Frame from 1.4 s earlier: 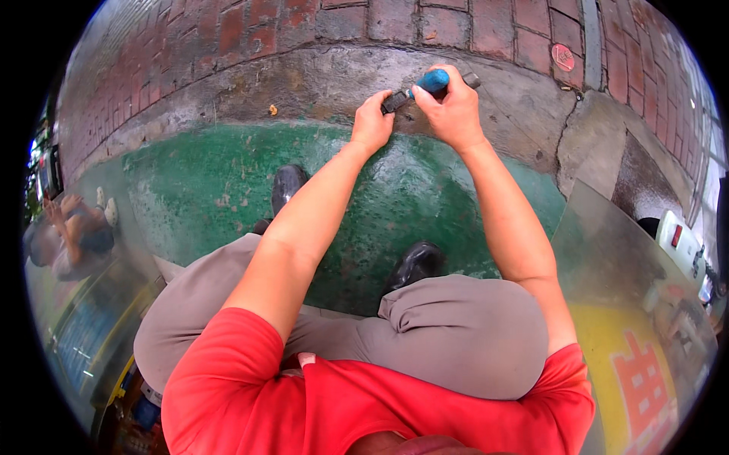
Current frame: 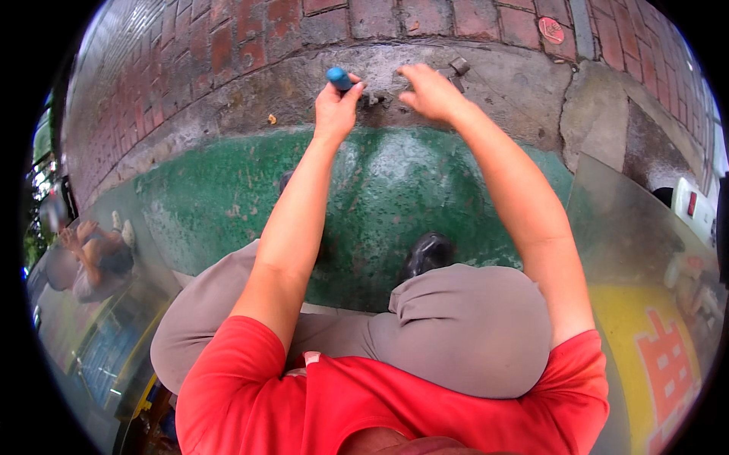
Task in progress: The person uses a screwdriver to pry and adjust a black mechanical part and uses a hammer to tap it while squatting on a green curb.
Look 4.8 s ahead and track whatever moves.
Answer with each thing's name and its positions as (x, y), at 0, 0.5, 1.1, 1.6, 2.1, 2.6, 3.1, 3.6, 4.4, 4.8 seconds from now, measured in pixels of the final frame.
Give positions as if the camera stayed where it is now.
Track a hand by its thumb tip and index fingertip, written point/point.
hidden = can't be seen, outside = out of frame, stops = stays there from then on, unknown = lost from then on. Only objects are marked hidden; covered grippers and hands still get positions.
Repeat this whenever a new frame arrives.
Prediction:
blue-handled screwdriver: (341, 81) (312, 111) (303, 113) (305, 114) (325, 115) (351, 110) (371, 114) (383, 98) (318, 77) (333, 96)
small black mechanical part: (372, 100) (375, 108) (394, 104) (402, 106) (392, 110) (397, 114) (404, 111) (400, 111) (373, 102) (371, 101)
left hand: (358, 84)/(357, 80) (330, 96)/(333, 96) (313, 93)/(325, 96) (319, 94)/(327, 95) (343, 97)/(351, 100) (379, 99)/(382, 102) (396, 108)/(395, 108) (397, 103)/(397, 98) (340, 74)/(342, 70) (352, 93)/(352, 88)
right hand: (400, 95)/(396, 66) (373, 114)/(378, 94) (388, 114)/(397, 91) (402, 119)/(409, 97) (393, 123)/(399, 101) (396, 127)/(401, 106) (407, 121)/(407, 106) (405, 119)/(406, 106) (384, 107)/(387, 98) (383, 108)/(385, 97)

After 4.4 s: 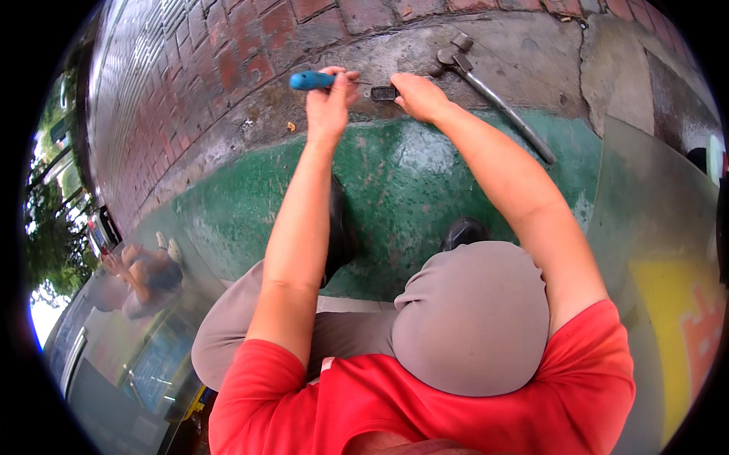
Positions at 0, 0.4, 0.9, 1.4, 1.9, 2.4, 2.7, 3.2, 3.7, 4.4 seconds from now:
blue-handled screwdriver: (320, 81) (339, 97) (345, 103) (357, 100) (364, 96) (367, 88) (350, 90) (320, 93) (319, 103) (328, 109)
small black mechanical part: (385, 93) (382, 93) (388, 93) (398, 92) (398, 92) (398, 92) (398, 92) (398, 92) (398, 92) (457, 91)
metal hammer: (484, 90) (484, 90) (484, 90) (474, 75) (386, 98) (291, 40) (345, 97) outside (515, 61) (524, 80)
left hand: (341, 74)/(343, 69) (357, 90)/(357, 85) (367, 96)/(366, 92) (376, 93)/(377, 92) (380, 95)/(375, 90) (382, 88)/(380, 83) (383, 89)/(381, 80) (341, 83)/(343, 81) (340, 90)/(345, 85) (350, 98)/(356, 94)
right hand: (397, 97)/(397, 87) (396, 98)/(396, 87) (398, 98)/(399, 84) (471, 89)/(484, 79) (395, 158)/(379, 101) (334, 95)/(330, 50) (376, 119)/(370, 88) (466, 26)/(471, 7) (515, 76)/(523, 64) (473, 87)/(468, 86)

